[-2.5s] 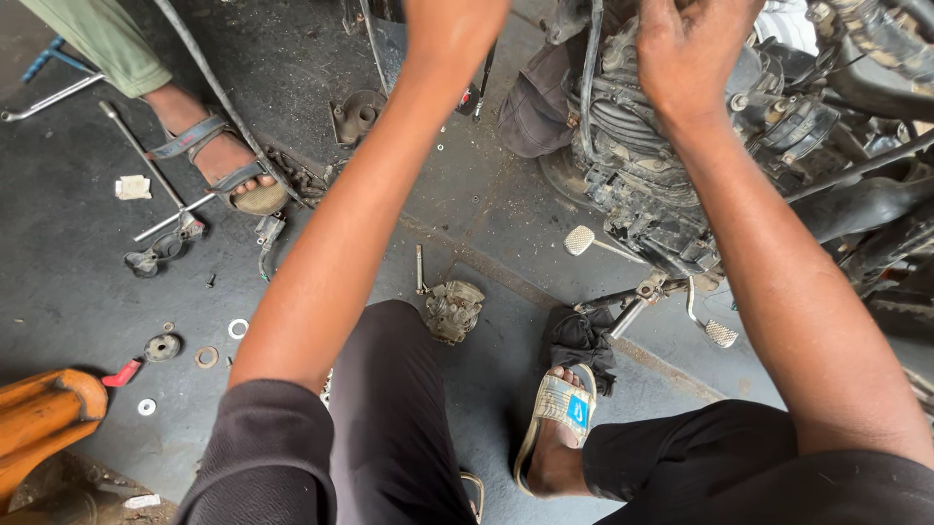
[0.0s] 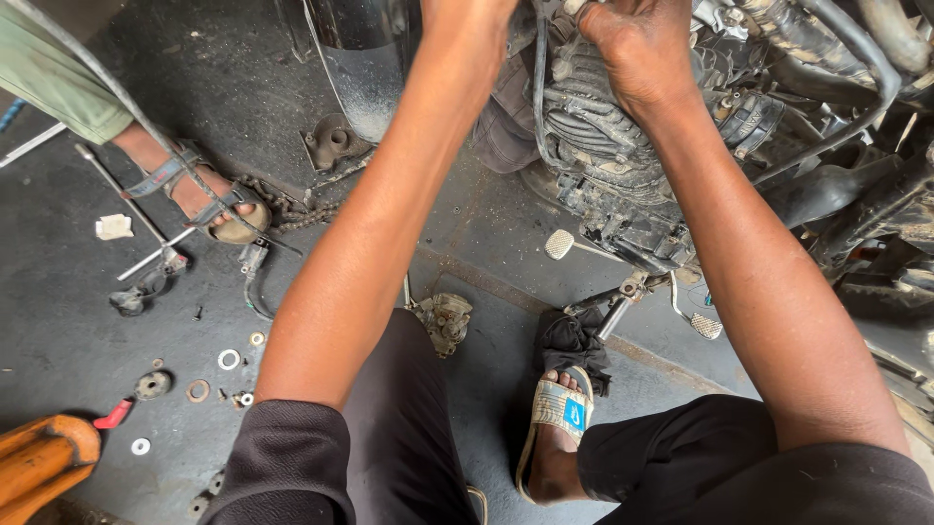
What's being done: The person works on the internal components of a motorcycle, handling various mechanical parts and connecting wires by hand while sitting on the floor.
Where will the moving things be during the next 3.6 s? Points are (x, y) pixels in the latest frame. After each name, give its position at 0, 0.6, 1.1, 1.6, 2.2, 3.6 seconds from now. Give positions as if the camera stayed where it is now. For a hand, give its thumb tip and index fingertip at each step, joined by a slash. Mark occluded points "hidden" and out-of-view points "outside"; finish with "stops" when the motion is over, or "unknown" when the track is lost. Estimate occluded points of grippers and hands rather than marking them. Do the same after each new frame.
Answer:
right hand: (579, 16)/(600, 21) (573, 15)/outside (574, 74)/(585, 62) (518, 152)/(538, 106) (471, 257)/(478, 189) (358, 386)/(330, 369)

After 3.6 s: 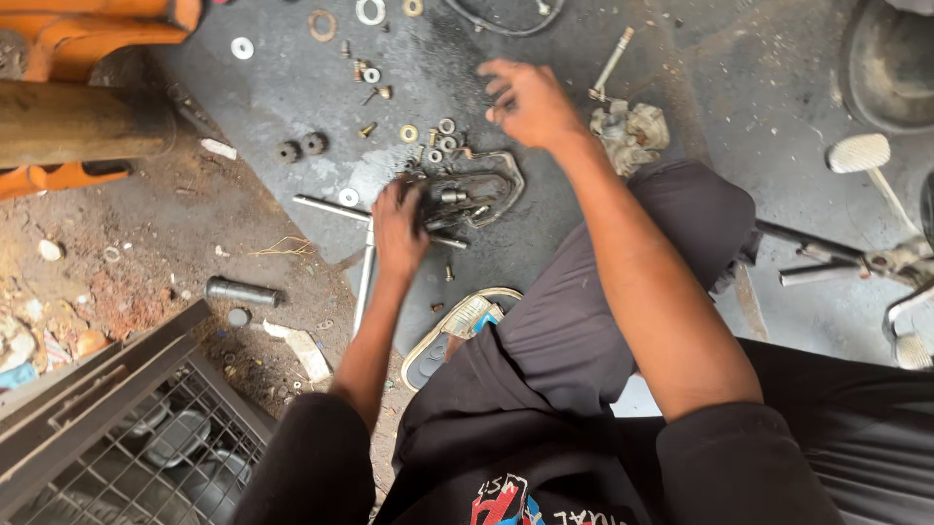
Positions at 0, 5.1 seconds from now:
right hand: (497, 116)/(481, 72) outside

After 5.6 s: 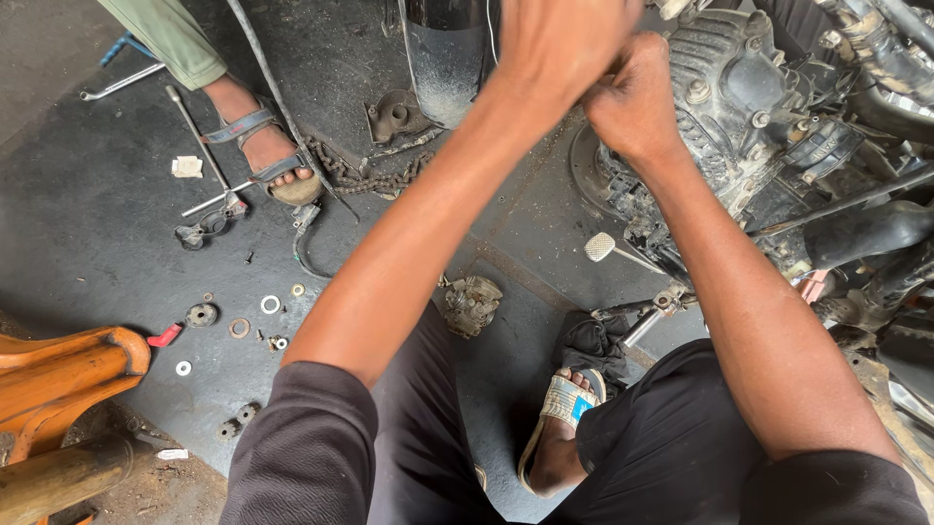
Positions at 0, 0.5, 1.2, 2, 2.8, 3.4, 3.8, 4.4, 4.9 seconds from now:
left hand: outside/(617, 8) outside outside/(598, 20) outside outside outside outside outside outside
right hand: (581, 80)/(562, 75) (581, 84)/(570, 72) (557, 64)/(582, 80) (571, 78)/(573, 62) (582, 58)/(580, 44) (571, 57)/(566, 61) (581, 59)/(578, 35) (573, 58)/(581, 41) (574, 50)/(569, 46)

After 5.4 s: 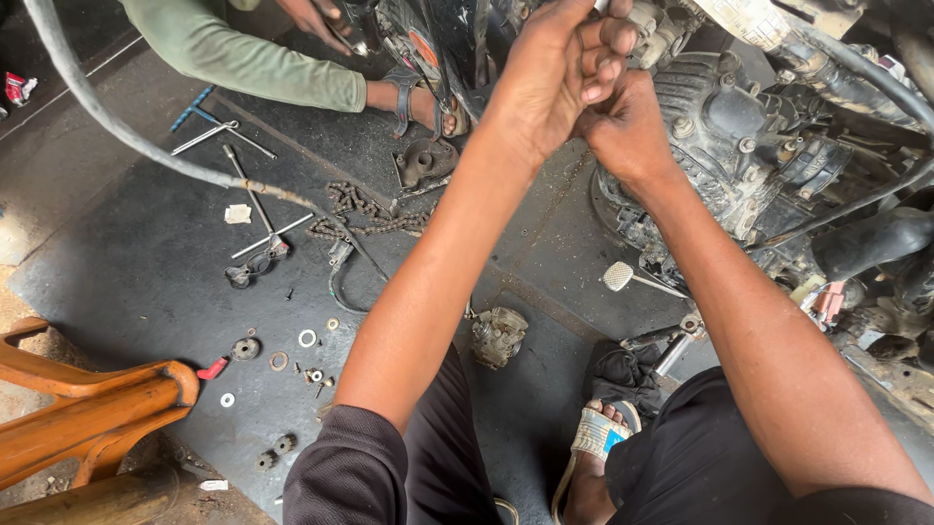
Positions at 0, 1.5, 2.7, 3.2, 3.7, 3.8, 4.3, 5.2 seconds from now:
ignition coil with curved black lead: (336, 274) (336, 274) (336, 274) (336, 274) (336, 274) (336, 274) (336, 274) (358, 278)
small silver socket: (601, 6) hidden hidden (470, 251) (379, 361) stops
long grey control cable: (212, 176) (212, 176) (212, 176) (212, 176) (335, 263) (350, 274) (404, 312) hidden
left hand: outside/(615, 14) outside/(620, 28) (599, 14)/(582, 33) (475, 255)/(464, 251) (386, 392)/(385, 372) (358, 415)/(357, 405) (384, 468)/(381, 462) (358, 287)/(358, 287)
right hand: (572, 126)/(570, 111) (574, 116)/(572, 100) (558, 124)/(554, 122) (530, 284)/(517, 265) (518, 338)/(500, 320) (505, 343)/(489, 327) (434, 355)/(435, 350) (493, 320)/(489, 304)

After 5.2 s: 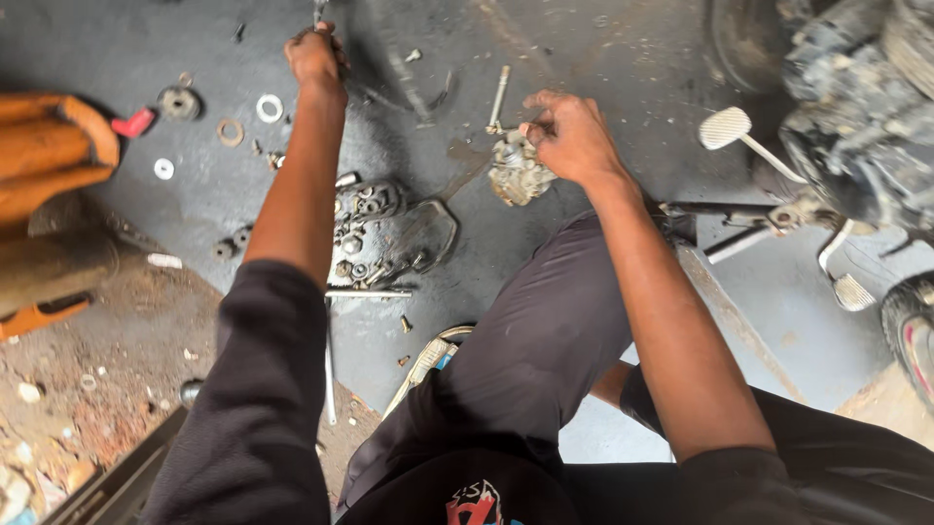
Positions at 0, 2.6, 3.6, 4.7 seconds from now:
ignition coil with curved black lead: (321, 20) hidden hidden outside

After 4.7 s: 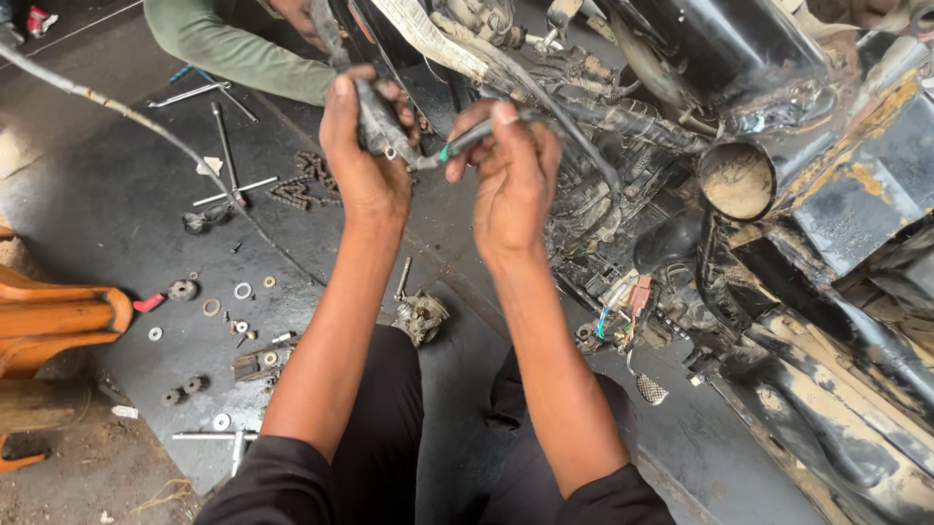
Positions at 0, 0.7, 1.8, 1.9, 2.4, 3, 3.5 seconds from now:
ignition coil with curved black lead: (382, 128) (390, 144) (446, 96) (459, 95) (474, 46) (485, 41) (491, 54)
left hand: (335, 81)/(365, 73) (305, 105)/(334, 91) (437, 83)/(433, 25) (447, 90)/(437, 26) (462, 79)/(460, 37) (456, 77)/(447, 12) (474, 63)/(460, 24)
right hand: (501, 108)/(466, 129) (510, 197)/(487, 200) (463, 118)/(521, 76) (468, 115)/(524, 74) (484, 113)/(526, 72) (500, 110)/(532, 75) (498, 106)/(534, 89)

